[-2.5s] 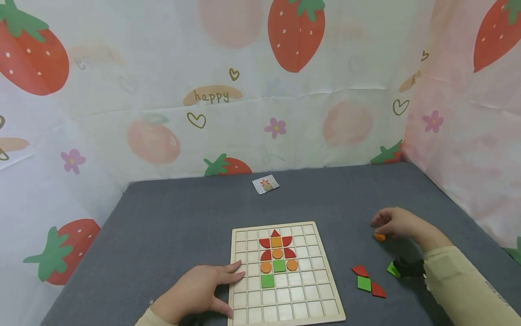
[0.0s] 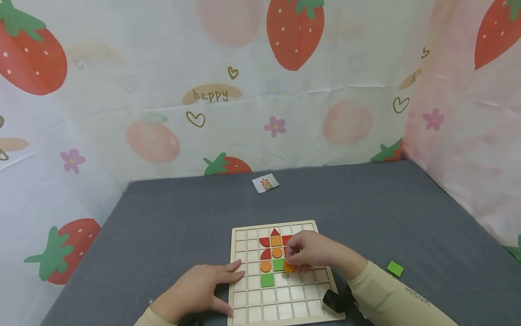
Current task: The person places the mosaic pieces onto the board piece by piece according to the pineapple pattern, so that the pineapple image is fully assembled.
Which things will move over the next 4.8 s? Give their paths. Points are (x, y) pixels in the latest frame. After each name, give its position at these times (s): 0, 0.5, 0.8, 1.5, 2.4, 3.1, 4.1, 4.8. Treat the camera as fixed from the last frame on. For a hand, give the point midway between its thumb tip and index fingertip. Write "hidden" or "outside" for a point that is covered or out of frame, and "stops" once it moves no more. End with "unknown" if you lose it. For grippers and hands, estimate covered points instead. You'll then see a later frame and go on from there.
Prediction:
orange round mosaic piece: (289, 267) (282, 275) stops
green square mosaic piece: (395, 268) (395, 268) (395, 268) (395, 268) (395, 268) (395, 268) (395, 268) (371, 250)
right hand: (283, 257) (278, 265) (277, 267) (280, 266) (324, 245) (365, 251) (383, 262) (361, 245)

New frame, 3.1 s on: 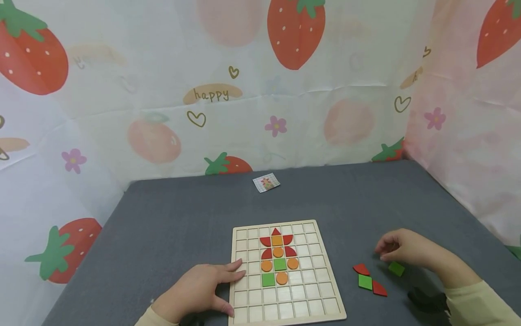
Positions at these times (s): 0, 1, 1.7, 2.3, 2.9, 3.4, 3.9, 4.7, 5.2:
green square mosaic piece: (396, 268) (397, 268) (372, 250) (321, 257) (299, 271) (297, 276) stops
right hand: (366, 251) (385, 262) (362, 245) (316, 250) (295, 260) (293, 263) (293, 266) (309, 252) (326, 258)

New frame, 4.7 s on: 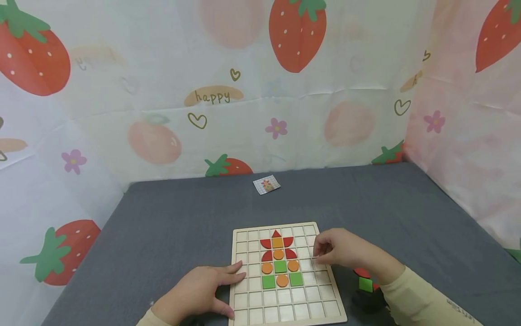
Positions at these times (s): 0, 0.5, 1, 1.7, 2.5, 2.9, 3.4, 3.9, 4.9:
red quarter-circle mosaic piece: (362, 273) (362, 273) (364, 271) (367, 269) (341, 263) (310, 267) (281, 284) (273, 294) (270, 296)
right hand: (309, 254) (327, 260) (340, 267) (354, 263) (330, 259) (302, 264) (279, 278) (271, 283) (273, 285)

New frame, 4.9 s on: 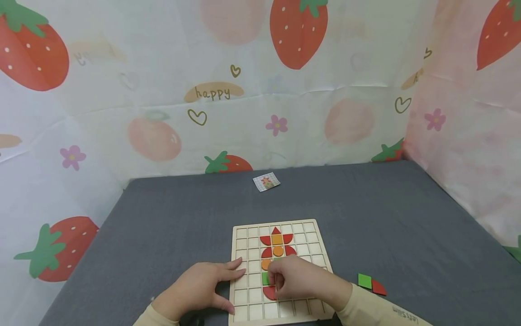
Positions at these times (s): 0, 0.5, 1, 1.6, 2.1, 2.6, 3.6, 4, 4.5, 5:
green square mosaic piece: (365, 281) (365, 281) (365, 281) (365, 281) (365, 280) (360, 280) (306, 270) (286, 286) (284, 292) (283, 292)
right hand: (273, 282) (275, 279) (302, 260) (338, 260) (355, 271) (352, 271) (300, 261) (283, 273) (281, 278) (282, 279)

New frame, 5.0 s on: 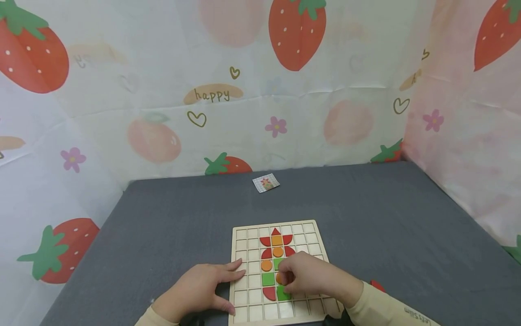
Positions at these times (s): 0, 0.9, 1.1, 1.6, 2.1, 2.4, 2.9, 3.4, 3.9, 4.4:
red quarter-circle mosaic piece: (378, 285) (378, 285) (378, 285) (378, 285) (376, 287) (373, 283) (342, 269) (307, 282) (299, 288) (298, 290)
right hand: (282, 279) (292, 264) (308, 257) (348, 263) (366, 280) (362, 279) (331, 267) (301, 274) (294, 277) (296, 282)

